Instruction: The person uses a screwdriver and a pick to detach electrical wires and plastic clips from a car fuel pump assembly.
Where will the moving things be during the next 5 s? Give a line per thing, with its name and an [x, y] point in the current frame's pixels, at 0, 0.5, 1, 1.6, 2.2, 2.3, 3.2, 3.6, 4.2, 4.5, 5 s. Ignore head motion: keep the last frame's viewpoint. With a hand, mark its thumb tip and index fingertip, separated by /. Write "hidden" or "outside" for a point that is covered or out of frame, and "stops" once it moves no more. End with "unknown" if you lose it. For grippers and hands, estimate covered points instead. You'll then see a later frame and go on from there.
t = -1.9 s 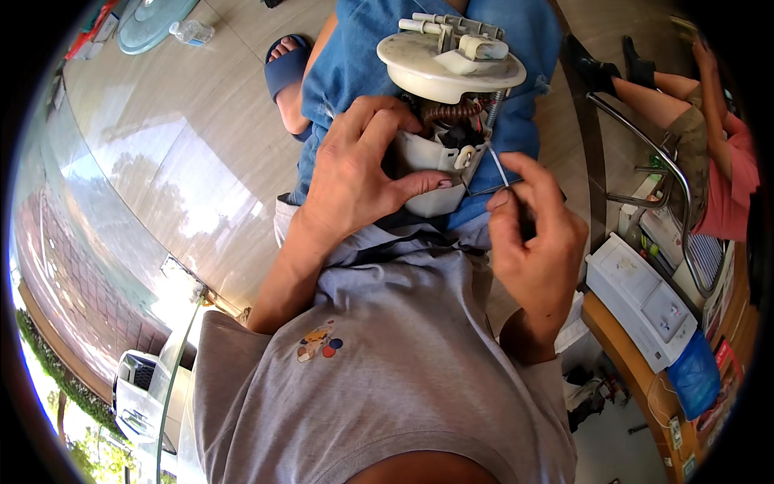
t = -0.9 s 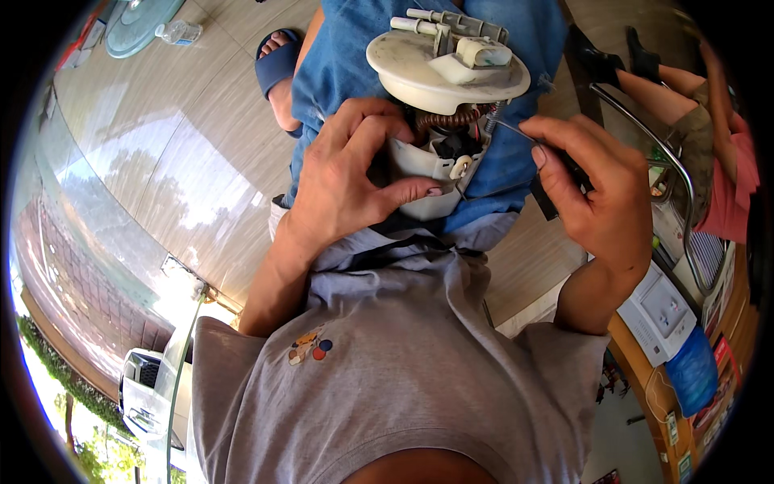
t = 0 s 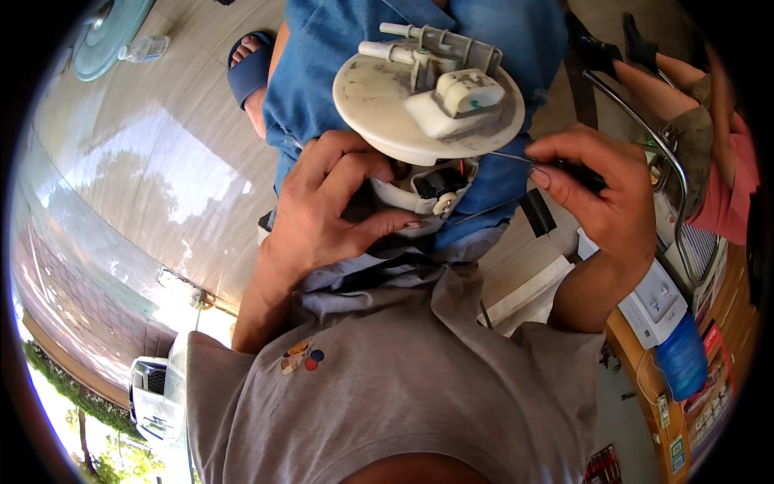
cream plastic fuel pump assembly: [426, 133] [413, 140] [422, 145] [422, 161] hidden hidden hidden hidden hidden hidden hidden
dark-handled flat screwdriver: [550, 165] [577, 106] [542, 97] [525, 144] hidden hidden hidden hidden hidden hidden hidden
left hand: [404, 222]/[388, 176] [399, 215]/[370, 168] [399, 202]/[372, 158] [410, 206]/[383, 168] unknown
right hand: [537, 178]/[536, 149] [543, 124]/[534, 93] [479, 131]/[492, 48] [447, 162]/[493, 68] unknown

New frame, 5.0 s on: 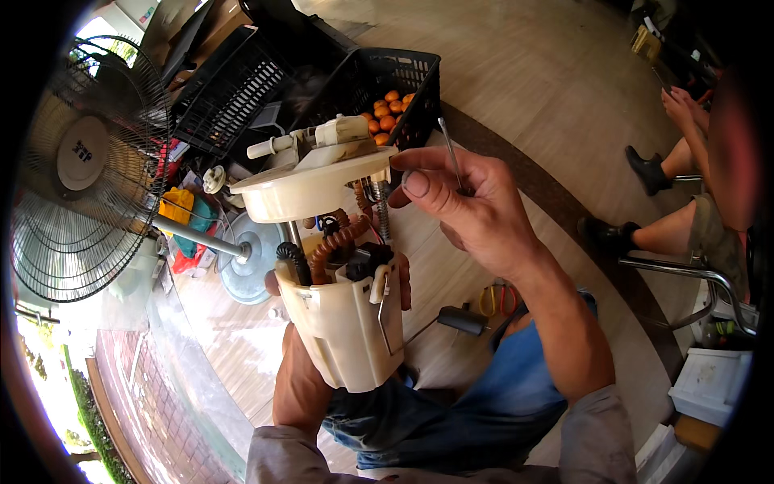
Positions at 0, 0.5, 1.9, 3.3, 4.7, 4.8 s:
cream plastic fuel pump assembly: [336, 257] [359, 250] [384, 252] [424, 234] [461, 215] [460, 216]
dark-handled flat screwdriver: [457, 169] [481, 165] [469, 141] hidden hidden hidden
left hand: [250, 279]/[376, 237] [314, 236]/[391, 223] [333, 309]/[388, 209] [421, 309]/[411, 203] [470, 298]/[419, 183] [471, 295]/[418, 180]
right hand: [399, 185]/[392, 183] [423, 184]/[406, 177] [415, 183]/[408, 167] [433, 187]/[425, 153] [488, 156]/[443, 141] [492, 153]/[444, 139]

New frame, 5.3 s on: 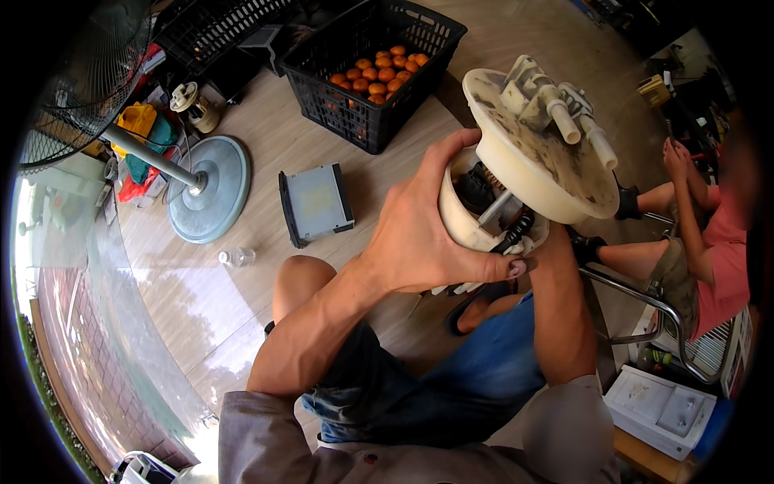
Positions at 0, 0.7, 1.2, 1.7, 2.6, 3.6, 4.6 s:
cream plastic fuel pump assembly: [508, 184] [521, 181] [535, 183] [562, 209] [541, 200] [540, 195] [542, 184]
left hand: [513, 272]/[469, 140] [519, 265]/[470, 131] [526, 262]/[478, 135] [533, 269]/[498, 142] [530, 268]/[494, 143] [532, 266]/[490, 141] [536, 265]/[487, 136]
right hand: [551, 131]/[491, 99] [549, 137]/[499, 113] [549, 136]/[505, 119] [549, 141]/[511, 118] [575, 166]/[523, 122] [559, 155]/[492, 131] [548, 146]/[509, 129]

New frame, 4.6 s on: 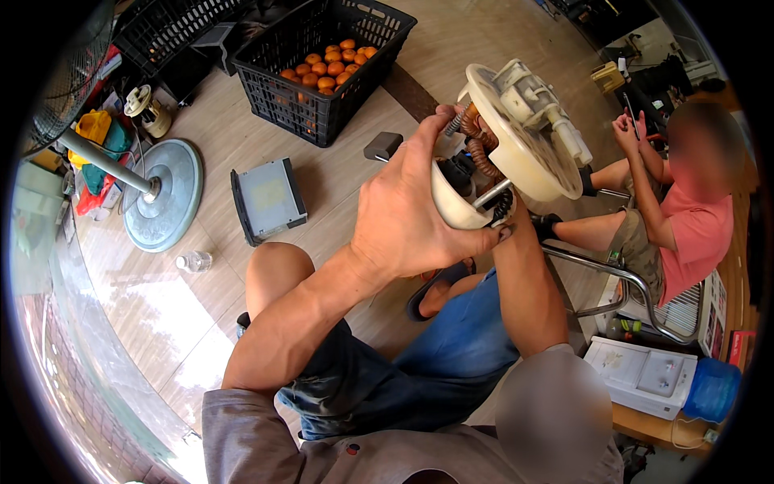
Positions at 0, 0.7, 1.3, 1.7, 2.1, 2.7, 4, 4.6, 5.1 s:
cream plastic fuel pump assembly: [493, 157] [485, 148] [487, 148] [488, 148] [490, 153] [480, 155] [394, 134] [383, 118] [372, 117]
dark-handled flat screwdriver: hidden hidden hidden hidden hidden hidden [472, 107] [469, 105] [452, 111]
left hand: [493, 233]/[437, 113] [490, 226]/[427, 113] [494, 227]/[431, 114] [494, 228]/[431, 114] [493, 229]/[435, 119] [487, 237]/[432, 124] [356, 84]/[410, 94] [327, 79]/[383, 70] [320, 79]/[372, 70]
right hand: [498, 123]/[459, 110] [483, 118]/[444, 115] [489, 119]/[446, 113] [489, 120]/[447, 110] [507, 111]/[454, 86] [497, 92]/[458, 77] [448, 111]/[432, 106] [444, 107]/[423, 108] [429, 112]/[412, 114]

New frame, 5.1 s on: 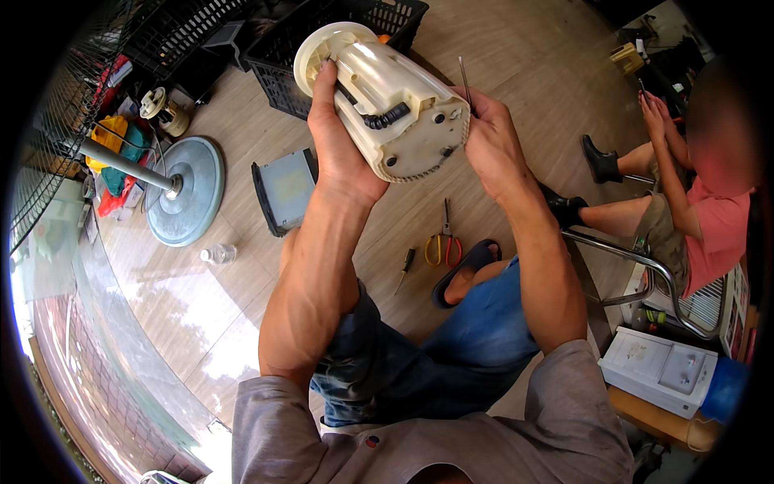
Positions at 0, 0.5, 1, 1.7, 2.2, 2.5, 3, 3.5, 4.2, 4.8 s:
cream plastic fuel pump assembly: [385, 102] [361, 95] [317, 87] [304, 91] [300, 92] [298, 87] [281, 89] [264, 97] [279, 94] [269, 83]
dark-handled flat screwdriver: [467, 92] [480, 94] [432, 108] [407, 125] [402, 125] [404, 128] [388, 127] [376, 133] [369, 131] [379, 151]
left hand: [327, 67]/[381, 55] [309, 61]/[359, 45] [269, 59]/[310, 48] [255, 66]/[292, 51] [255, 65]/[288, 51] [261, 59]/[287, 48] [246, 66]/[262, 55] [235, 72]/[252, 62] [217, 84]/[262, 51] [197, 103]/[239, 50]
right hand: [443, 94]/[426, 97] [456, 86]/[441, 106] [441, 128]/[437, 115] [414, 143]/[410, 131] [410, 135]/[401, 129] [411, 137]/[403, 134] [411, 151]/[398, 127] [414, 153]/[386, 125] [375, 152]/[376, 136] [383, 169]/[374, 157]

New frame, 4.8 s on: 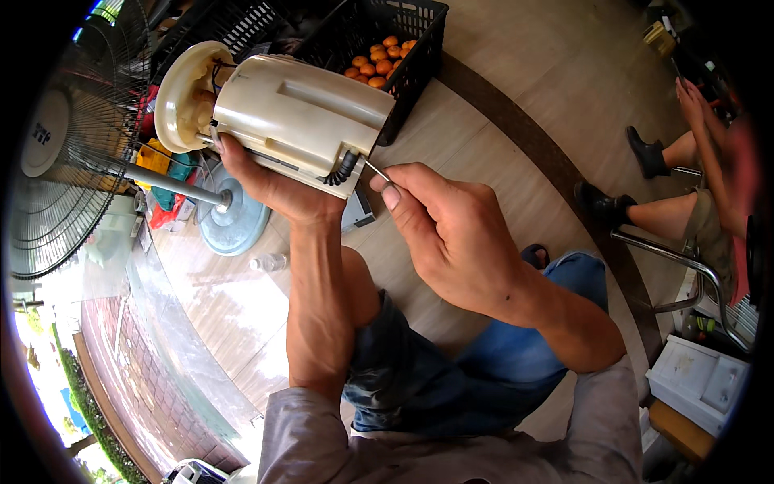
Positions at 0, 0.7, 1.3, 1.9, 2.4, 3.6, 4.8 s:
cream plastic fuel pump assembly: [281, 116] [275, 122] [339, 130] [409, 148] [425, 126] [423, 130] [456, 132]
dark-handled flat screwdriver: [382, 174] [447, 150] hidden hidden hidden hidden hidden
left hand: [216, 144]/[249, 88] [266, 120]/[257, 102] [393, 221]/[312, 125] [433, 240]/[379, 148] [450, 230]/[373, 135] [449, 227]/[360, 124] [455, 223]/[367, 109]
right hand: [386, 193]/[380, 180] [427, 159]/[423, 162] [418, 132]/[413, 154] [433, 139]/[419, 141] [439, 128]/[423, 131] stops

